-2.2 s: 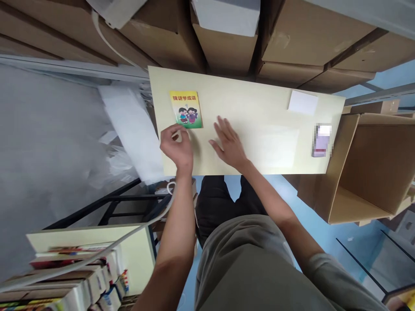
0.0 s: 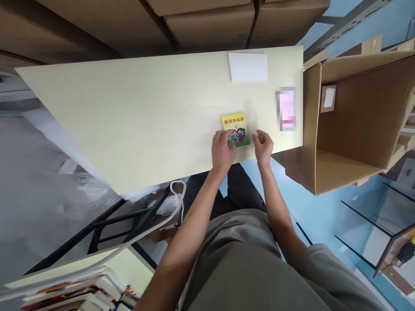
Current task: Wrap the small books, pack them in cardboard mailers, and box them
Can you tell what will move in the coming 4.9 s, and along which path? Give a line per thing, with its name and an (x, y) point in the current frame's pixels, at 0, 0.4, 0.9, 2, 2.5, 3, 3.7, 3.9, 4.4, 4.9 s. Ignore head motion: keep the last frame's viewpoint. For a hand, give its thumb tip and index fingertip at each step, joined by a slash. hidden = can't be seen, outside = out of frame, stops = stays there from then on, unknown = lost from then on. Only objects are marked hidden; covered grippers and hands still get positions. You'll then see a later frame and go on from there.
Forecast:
small yellow and green book: (235, 130) (231, 128) (232, 129) (215, 133) (196, 138) (190, 141) (143, 143) (95, 129) (76, 115) (76, 115)
translucent foam wrap sheet: (237, 130) (234, 125) (233, 130) (217, 133) (198, 138) (191, 141) (145, 140) (97, 126) (76, 114) (76, 114)
left hand: (231, 141)/(234, 132) (238, 130)/(237, 133) (234, 131)/(233, 131) (203, 136)/(200, 130) (188, 140)/(188, 136) (175, 146)/(176, 141) (120, 148)/(139, 144) (70, 138)/(68, 128) (56, 139)/(43, 121) outside
right hand: (254, 133)/(255, 131) (239, 142)/(235, 140) (241, 132)/(242, 135) (223, 135)/(224, 128) (199, 143)/(197, 136) (197, 140)/(200, 138) (133, 146)/(148, 136) (85, 130)/(106, 120) (82, 118)/(90, 107) outside

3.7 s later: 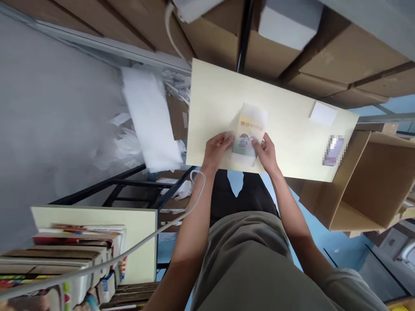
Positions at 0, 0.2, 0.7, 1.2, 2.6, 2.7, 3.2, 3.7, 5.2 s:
small yellow and green book: (247, 137) (225, 117) (220, 103) stops
translucent foam wrap sheet: (248, 136) (226, 115) (220, 100) stops
small cardboard mailer box: hidden hidden hidden hidden outside outside outside outside (280, 142)
left hand: (233, 135)/(234, 135) (210, 117)/(206, 109) (192, 112)/(194, 99) (112, 220)/(100, 202) outside outside outside outside (249, 138)/(252, 120)
right hand: (252, 139)/(250, 134) (228, 117)/(232, 114) (223, 108)/(229, 103) (139, 198)/(144, 184) outside outside outside outside unknown

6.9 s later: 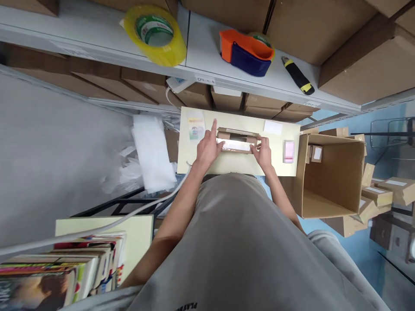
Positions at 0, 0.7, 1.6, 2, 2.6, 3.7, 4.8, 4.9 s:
small cardboard mailer box: (237, 143) (238, 139) (242, 158) (238, 147) stops
orange and blue tape dispenser: (247, 53) (247, 53) (247, 53) (247, 53) (247, 53) (245, 48) (235, 153) (235, 155)
left hand: (223, 142)/(216, 124) (221, 133)/(227, 134) (227, 151)/(230, 155) (224, 142)/(226, 144) (225, 143)/(222, 139) (225, 107)/(226, 98) (225, 144)/(225, 137) (227, 145)/(227, 142)

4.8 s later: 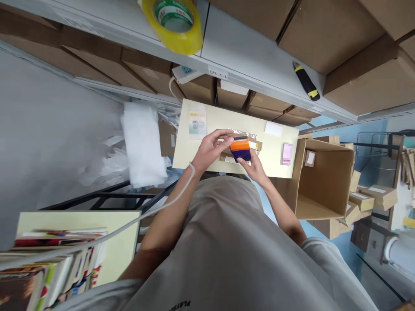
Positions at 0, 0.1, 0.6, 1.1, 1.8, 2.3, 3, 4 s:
orange and blue tape dispenser: (241, 149) (241, 152) (243, 158) (250, 158) (254, 149) (255, 150) (254, 151) (271, 155)
left hand: (233, 140)/(232, 133) (235, 140)/(234, 138) (239, 149)/(233, 149) (227, 142)/(222, 144) (224, 140)/(220, 143) (227, 143)/(224, 144) stops
right hand: (236, 156)/(238, 148) (238, 159)/(240, 153) (245, 167)/(246, 162) (249, 161)/(257, 164) (249, 152)/(256, 154) (248, 154)/(257, 157) (247, 154)/(253, 154) (263, 156)/(266, 157)

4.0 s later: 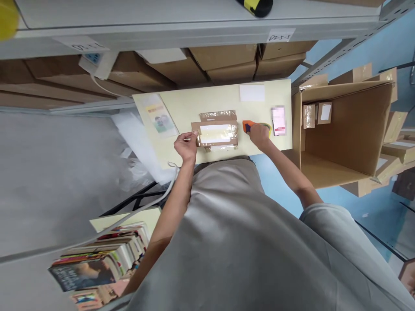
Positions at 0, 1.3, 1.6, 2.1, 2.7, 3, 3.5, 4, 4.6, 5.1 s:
small cardboard mailer box: (217, 132) (214, 133) (211, 135) (206, 131) (195, 132) (198, 133) (196, 134) (193, 130) stops
left hand: (195, 132)/(194, 133) (197, 133)/(197, 130) (190, 136)/(190, 131) (187, 144)/(187, 140) (172, 136)/(177, 133) (192, 142)/(175, 130) (174, 143)/(168, 137) (169, 137)/(166, 135) (157, 120)/(144, 122) (160, 121)/(154, 122)
right hand: (246, 133)/(252, 132) (228, 135)/(235, 126) (235, 132)/(237, 126) (234, 140)/(231, 140) (226, 132)/(226, 133) (217, 132)/(228, 127) (228, 133)/(230, 131) (228, 131)/(230, 135) (216, 138)/(227, 134) (215, 143)/(226, 139)

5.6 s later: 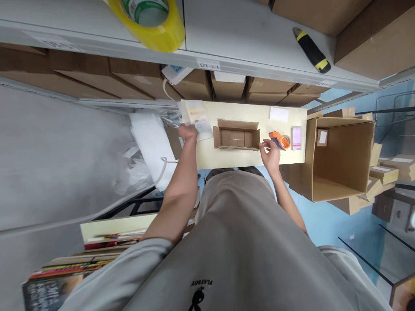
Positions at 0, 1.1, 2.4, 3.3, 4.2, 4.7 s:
small yellow and green book: (198, 120) (245, 136) (238, 139) hidden hidden hidden
translucent foam wrap sheet: (197, 119) (246, 134) (238, 138) hidden hidden hidden
left hand: (194, 124)/(189, 121) (234, 134)/(240, 132) (232, 160)/(228, 138) (224, 141)/(226, 138) (230, 139)/(232, 135) (239, 141)/(241, 139)
right hand: (260, 143)/(261, 141) (254, 139)/(252, 129) (248, 160)/(249, 145) (254, 141)/(252, 139) (275, 144)/(276, 139) (276, 141)/(277, 139)

